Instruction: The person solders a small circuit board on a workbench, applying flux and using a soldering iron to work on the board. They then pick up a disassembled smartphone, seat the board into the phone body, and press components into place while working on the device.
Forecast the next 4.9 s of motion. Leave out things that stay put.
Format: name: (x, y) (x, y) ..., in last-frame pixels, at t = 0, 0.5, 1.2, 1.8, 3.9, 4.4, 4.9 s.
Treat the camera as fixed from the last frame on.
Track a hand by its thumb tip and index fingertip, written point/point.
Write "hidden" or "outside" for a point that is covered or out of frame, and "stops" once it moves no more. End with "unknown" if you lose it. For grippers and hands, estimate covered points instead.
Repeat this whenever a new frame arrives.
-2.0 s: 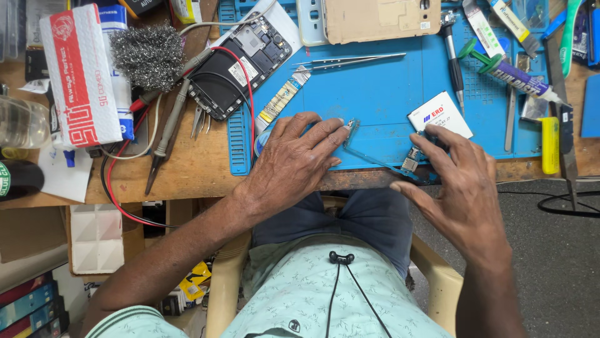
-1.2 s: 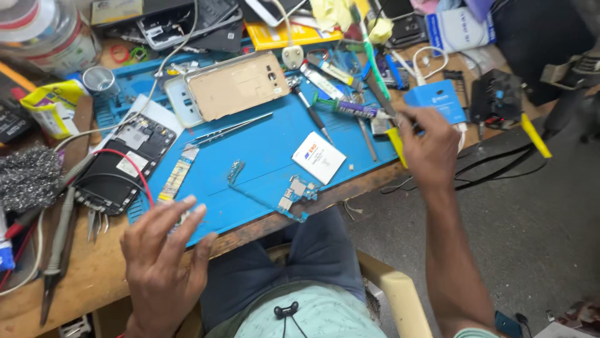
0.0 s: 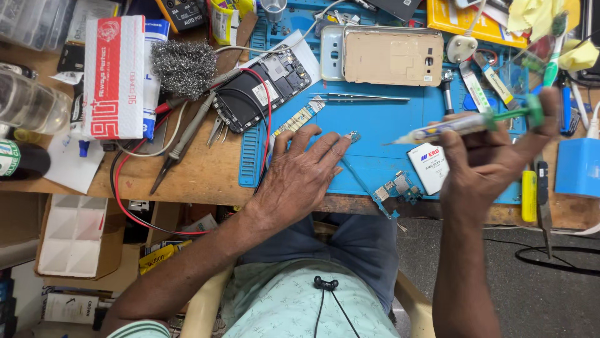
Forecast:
flux paste syringe with green plunger: (466, 125) (432, 129) (420, 129) (417, 128) (466, 112) stops
yellow soldering iron: hidden hidden hidden hidden hidden (497, 172) (529, 126)
left hand: (337, 172)/(349, 137) (345, 186)/(354, 148) (348, 192)/(355, 153) (349, 190)/(354, 151) (335, 187)/(340, 155) (338, 172)/(347, 136) (303, 192)/(311, 161)
right hand: (448, 136)/(540, 110) (416, 141)/(492, 115) (405, 138)/(474, 113) (404, 138)/(471, 111) unknown

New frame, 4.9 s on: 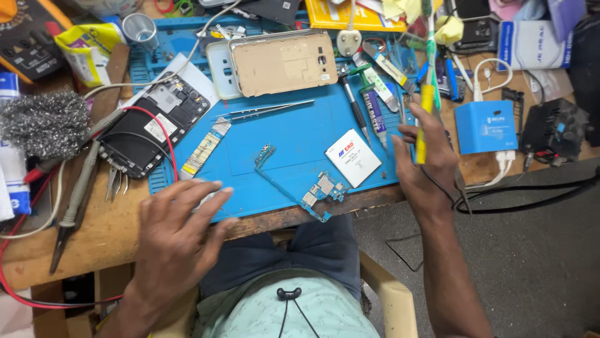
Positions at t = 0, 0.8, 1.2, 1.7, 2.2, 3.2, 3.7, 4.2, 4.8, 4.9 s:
yellow soldering iron: (426, 108) (263, 90) (320, 132) (417, 116) (403, 121) (400, 121) (399, 120) (392, 120) (330, 134) (330, 133)
metal tweezers: (264, 111) (264, 111) (283, 147) (221, 172) (240, 185) (241, 187) (240, 186) (220, 187) (272, 186) (272, 186)
left hand: (231, 222)/(229, 190) (179, 202)/(169, 192) (247, 186)/(260, 150) (258, 163)/(247, 162) (270, 162)/(258, 161) (273, 162)/(261, 163) (270, 162)/(260, 165) (257, 161)/(243, 159) (257, 186)/(273, 154) (264, 192)/(273, 156)
right hand: (395, 140)/(414, 107) (296, 123)/(259, 103) (332, 169)/(310, 157) (368, 148)/(414, 128) (359, 150)/(393, 133) (357, 150)/(391, 131) (356, 149)/(389, 130) (354, 152)/(383, 132) (312, 169)/(320, 138) (312, 169)/(321, 138)

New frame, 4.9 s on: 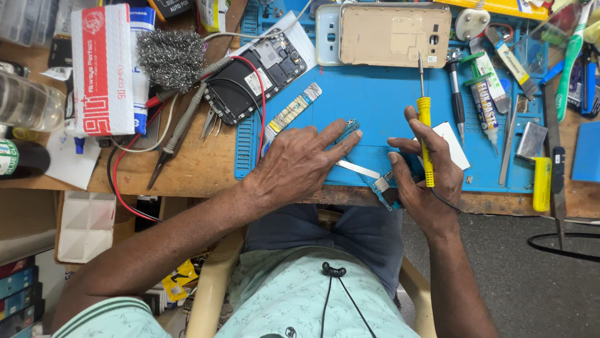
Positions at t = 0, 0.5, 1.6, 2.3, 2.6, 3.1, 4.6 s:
yellow soldering iron: (425, 120) (445, 130) (388, 199) (488, 151) (488, 151) (488, 153) (486, 158)
metal tweezers: (341, 163) (333, 162) (279, 190) (269, 161) (265, 150) (260, 134) (323, 160)
small blue wire spool: hidden hidden hidden (279, 90) (276, 78) (269, 57) (269, 57)
left hand: (336, 166)/(356, 132) (328, 151)/(339, 134) (226, 170)/(260, 181) (290, 119)/(278, 74) (261, 88)/(275, 78) (280, 132)/(274, 122) (351, 148)/(345, 150)
right hand: (392, 155)/(414, 123) (440, 160)/(442, 131) (365, 206)/(385, 216) (449, 159)/(465, 163) (448, 161)/(464, 159) (452, 162)/(467, 162) (453, 168)/(469, 165)

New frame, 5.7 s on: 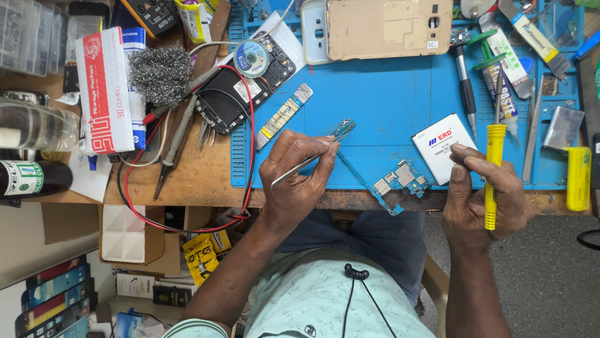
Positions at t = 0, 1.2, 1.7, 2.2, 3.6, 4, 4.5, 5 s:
yellow soldering iron: (495, 150) (496, 152) (482, 139) (442, 152) (422, 107) (432, 151) (425, 160) (423, 159)
right hand: (456, 163)/(473, 160) (457, 165)/(474, 162) (470, 174)/(475, 147) (426, 146)/(430, 138) (403, 145)/(402, 114) (414, 147)/(421, 137) (409, 151)/(410, 144) (406, 152)/(407, 145)

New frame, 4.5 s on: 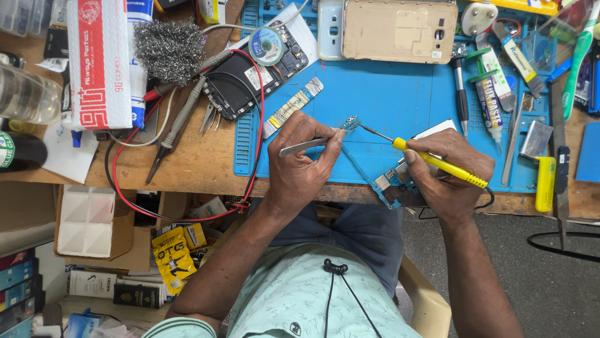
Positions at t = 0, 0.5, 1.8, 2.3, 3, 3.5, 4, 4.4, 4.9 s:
yellow soldering iron: (424, 157) (422, 156) (421, 156) (428, 152) (435, 149) (433, 149) (431, 150) stops
metal tweezers: (309, 145) (309, 144) (308, 144) (308, 144) (263, 171) (331, 159) (335, 157) stops
left hand: (341, 135)/(335, 137) (341, 134)/(335, 138) (340, 134)/(334, 138) (341, 135)/(334, 137) (309, 145)/(315, 135) (325, 156)/(351, 128) stops
right hand: (409, 149)/(411, 142) (406, 149)/(409, 142) (406, 149)/(408, 142) (415, 145)/(418, 142) (420, 141)/(424, 139) (420, 142)/(423, 139) (418, 143)/(421, 140) (417, 144)/(420, 141) (412, 143)/(415, 137)

